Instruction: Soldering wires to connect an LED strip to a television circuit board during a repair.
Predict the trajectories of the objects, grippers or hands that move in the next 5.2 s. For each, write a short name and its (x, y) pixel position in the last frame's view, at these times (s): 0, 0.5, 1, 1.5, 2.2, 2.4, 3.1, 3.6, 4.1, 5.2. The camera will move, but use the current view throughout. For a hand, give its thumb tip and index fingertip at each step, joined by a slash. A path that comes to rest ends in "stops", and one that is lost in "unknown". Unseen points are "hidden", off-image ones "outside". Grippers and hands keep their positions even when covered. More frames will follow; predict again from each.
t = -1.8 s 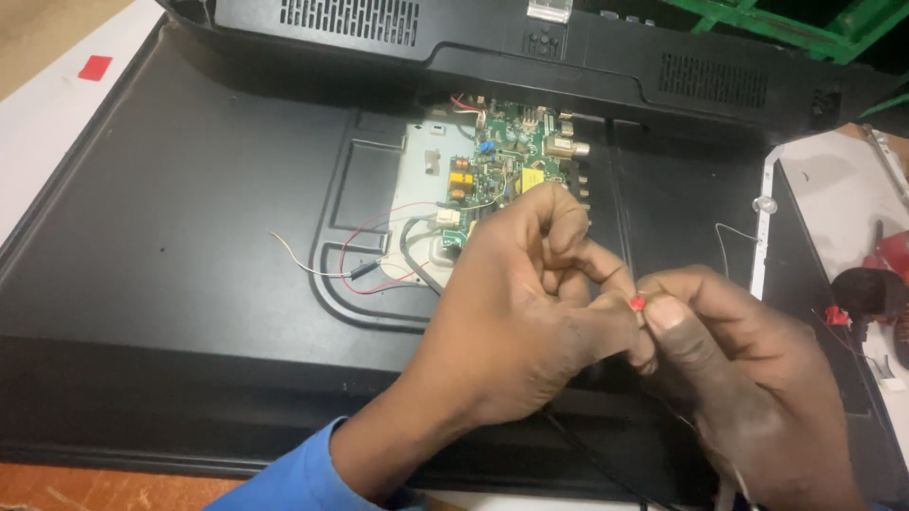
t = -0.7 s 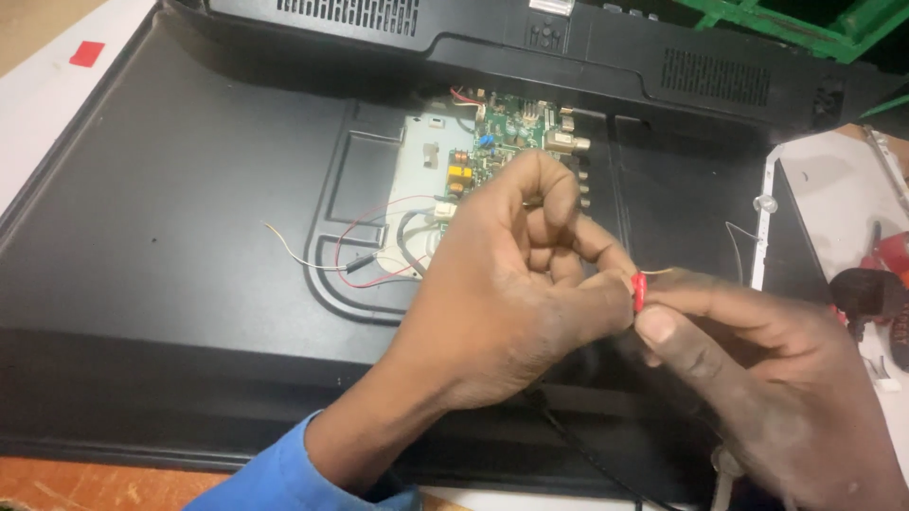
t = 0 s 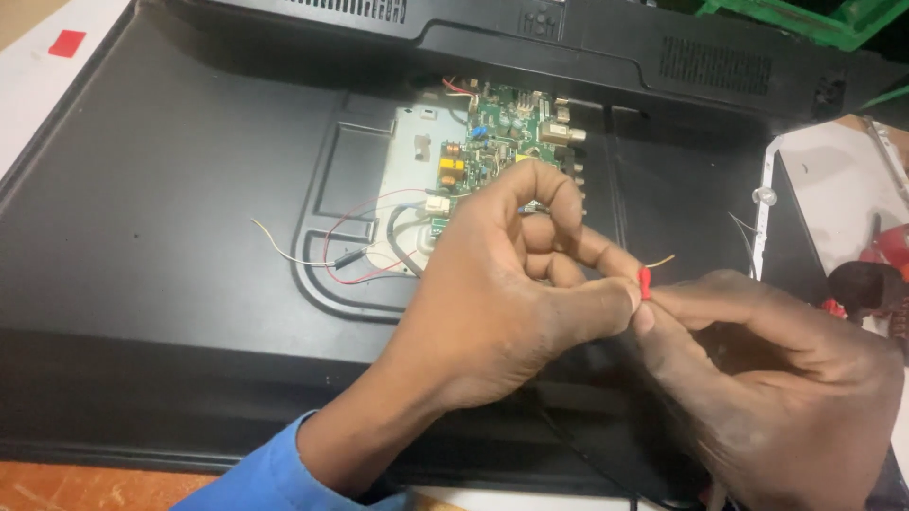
crumpled red insulating tape: (645, 284) (642, 287) (630, 290) (652, 272) (632, 275) (628, 281) (635, 278) (625, 287) (629, 301) (632, 311)
bunch of thin spliced wires: (653, 265) (651, 272) (643, 281) (660, 254) (644, 258) (642, 266) (645, 267) (640, 275) (639, 282) (630, 325)
left hand: (630, 302)/(574, 239) (635, 313)/(568, 250) (629, 316)/(559, 256) (627, 288)/(573, 242) (631, 289)/(567, 242) (616, 290)/(571, 254) (618, 291)/(575, 263) (615, 296)/(553, 258) (644, 299)/(564, 265) (618, 310)/(574, 282)
right hand: (635, 310)/(645, 298) (635, 313)/(636, 305) (638, 314)/(630, 326) (664, 295)/(642, 313) (637, 300)/(631, 316) (639, 298)/(630, 339) (637, 294)/(631, 295) (646, 287)/(631, 310) (644, 304)/(629, 307) (641, 323)/(632, 332)

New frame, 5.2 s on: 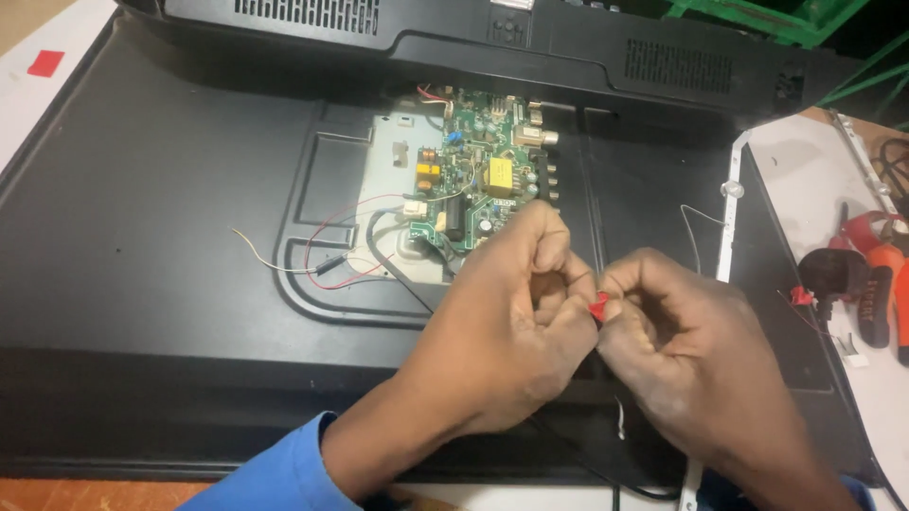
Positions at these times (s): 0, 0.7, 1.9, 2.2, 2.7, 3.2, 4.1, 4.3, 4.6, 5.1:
crumpled red insulating tape: (599, 307) hidden (596, 307) (579, 263) (592, 286) (604, 294) (584, 291) (581, 290) (578, 286) (559, 292)
bunch of thin spliced wires: (598, 321) (613, 266) (593, 320) (589, 253) (599, 270) (590, 269) (574, 271) (572, 271) (567, 267) (550, 274)
left hand: (583, 307)/(539, 281) (607, 276)/(564, 256) (562, 291)/(586, 266) (572, 267)/(574, 235) (580, 283)/(593, 255) (594, 289)/(615, 226) (551, 286)/(622, 240) (542, 294)/(619, 229) (560, 273)/(596, 234) (531, 285)/(586, 230)
right hand: (612, 318)/(604, 328) (613, 281)/(600, 289) (625, 315)/(627, 336) (654, 260)/(632, 251) (599, 290)/(584, 285) (611, 290)/(579, 319) (593, 295)/(572, 277) (591, 296)/(572, 277) (586, 298)/(565, 283) (571, 296)/(552, 311)

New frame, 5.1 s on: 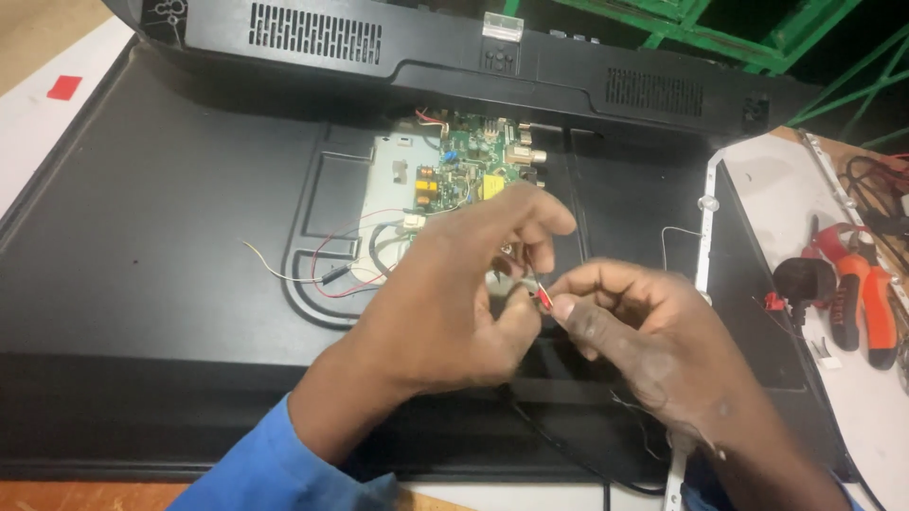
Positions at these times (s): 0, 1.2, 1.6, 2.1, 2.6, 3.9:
crumpled red insulating tape: (544, 299) (559, 289) (565, 277) (563, 274) (566, 281) (594, 305)
bunch of thin spliced wires: (535, 282) (554, 279) (549, 274) (542, 277) (541, 285) (556, 302)
left hand: (517, 292)/(565, 242) (548, 278)/(565, 257) (540, 276)/(560, 269) (577, 301)/(500, 307) (584, 298)/(515, 315) (551, 310)/(523, 308)
right hand: (556, 303)/(539, 318) (569, 295)/(559, 293) (583, 287)/(571, 289) (580, 280)/(571, 279) (588, 283)/(584, 289) (612, 296)/(612, 339)

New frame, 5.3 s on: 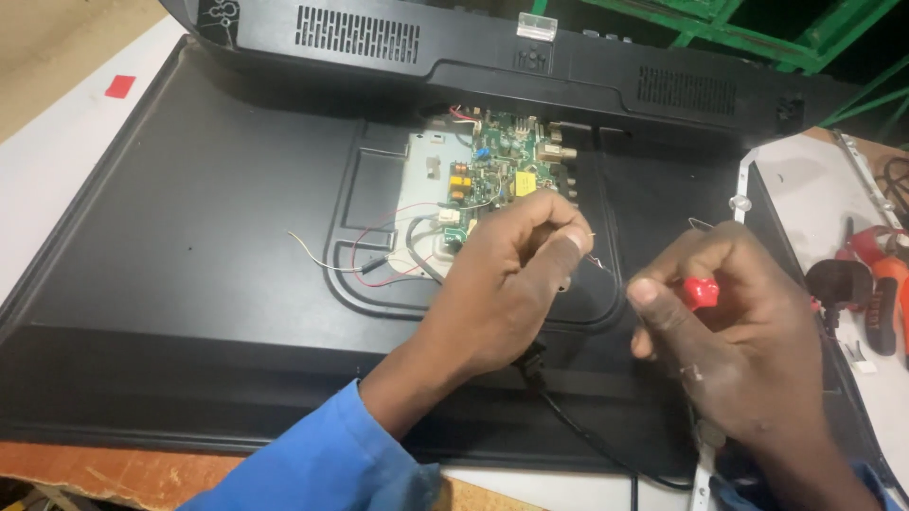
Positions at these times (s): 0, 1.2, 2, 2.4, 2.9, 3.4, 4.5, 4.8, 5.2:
crumpled red insulating tape: (700, 292) (676, 309) (703, 311) (725, 289) (726, 288) (767, 258) (838, 389) (853, 417) (853, 417)
bunch of thin spliced wires: (596, 263) (609, 263) (612, 260) (613, 261) (621, 267) (611, 258) (608, 284) (591, 278) (596, 333)
left hand: (582, 235)/(583, 263) (590, 246)/(589, 266) (596, 275)/(603, 244) (610, 278)/(600, 265) (614, 277)/(600, 283) (620, 281)/(598, 277) (622, 274)/(609, 264) (632, 270)/(622, 276) (665, 284)/(644, 268)
right hand: (636, 285)/(694, 308) (607, 293)/(658, 320) (604, 296)/(678, 326) (635, 285)/(707, 302) (645, 268)/(721, 299) (810, 235)/(774, 273) (871, 372)/(866, 353) outside/(906, 355) outside

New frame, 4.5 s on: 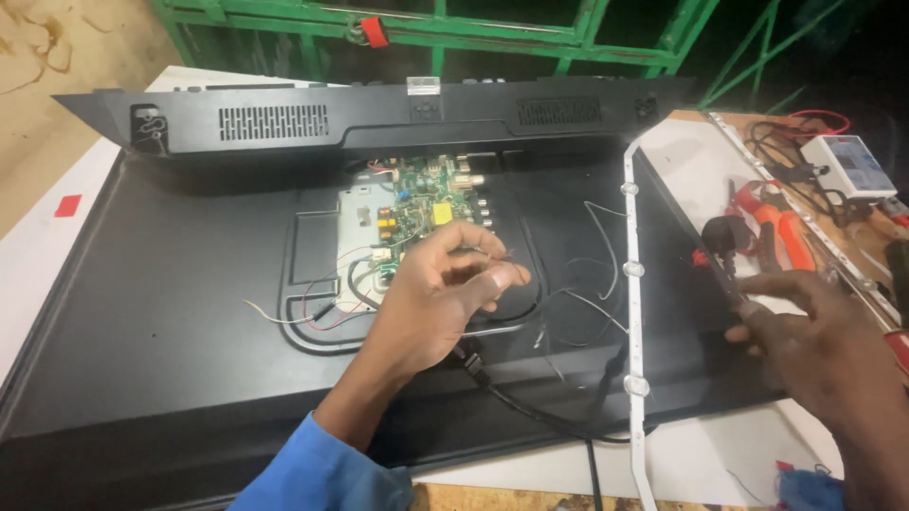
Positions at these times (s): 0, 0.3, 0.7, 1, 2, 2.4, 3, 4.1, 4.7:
crumpled red insulating tape: (743, 326) (766, 348) stops
bunch of thin spliced wires: (537, 282) (522, 280) (537, 327) stops
blue and grey soldering iron: hidden hidden outside outside outside outside outside (623, 179) (538, 238)
left hand: (508, 271)/(502, 264) (515, 266)/(514, 272) (540, 270)/(530, 261) (669, 312)/(688, 277) (903, 363)/outside outside outside (527, 327)/(549, 326) (457, 338)/(473, 304)
right hand: (748, 303)/(744, 289) (793, 288)/(770, 283) (885, 281)/(868, 293) outside outside outside outside (660, 193)/(614, 157) (523, 322)/(535, 249)

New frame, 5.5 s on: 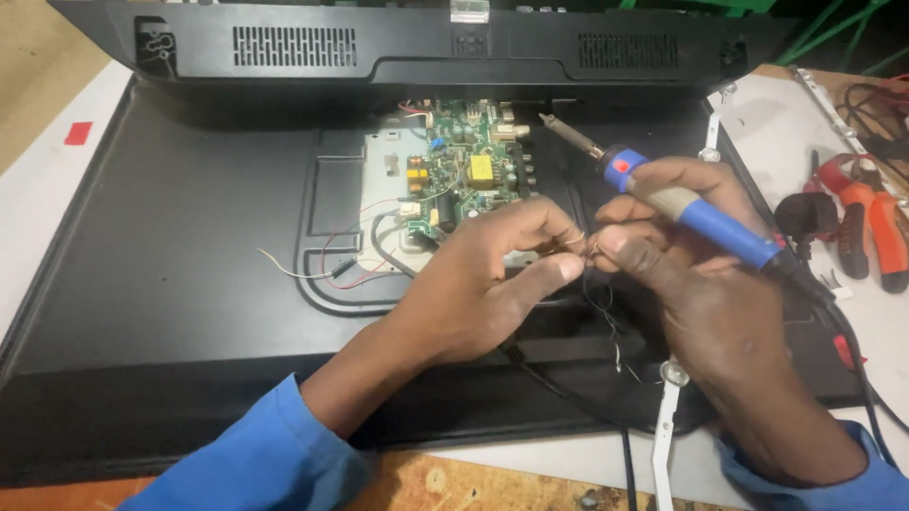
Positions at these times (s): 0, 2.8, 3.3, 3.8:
bunch of thin spliced wires: (589, 253) (576, 218) stops
blue and grey soldering iron: (642, 180) hidden hidden (715, 310)
left hand: (582, 259)/(583, 263) (553, 211)/(562, 241) stops

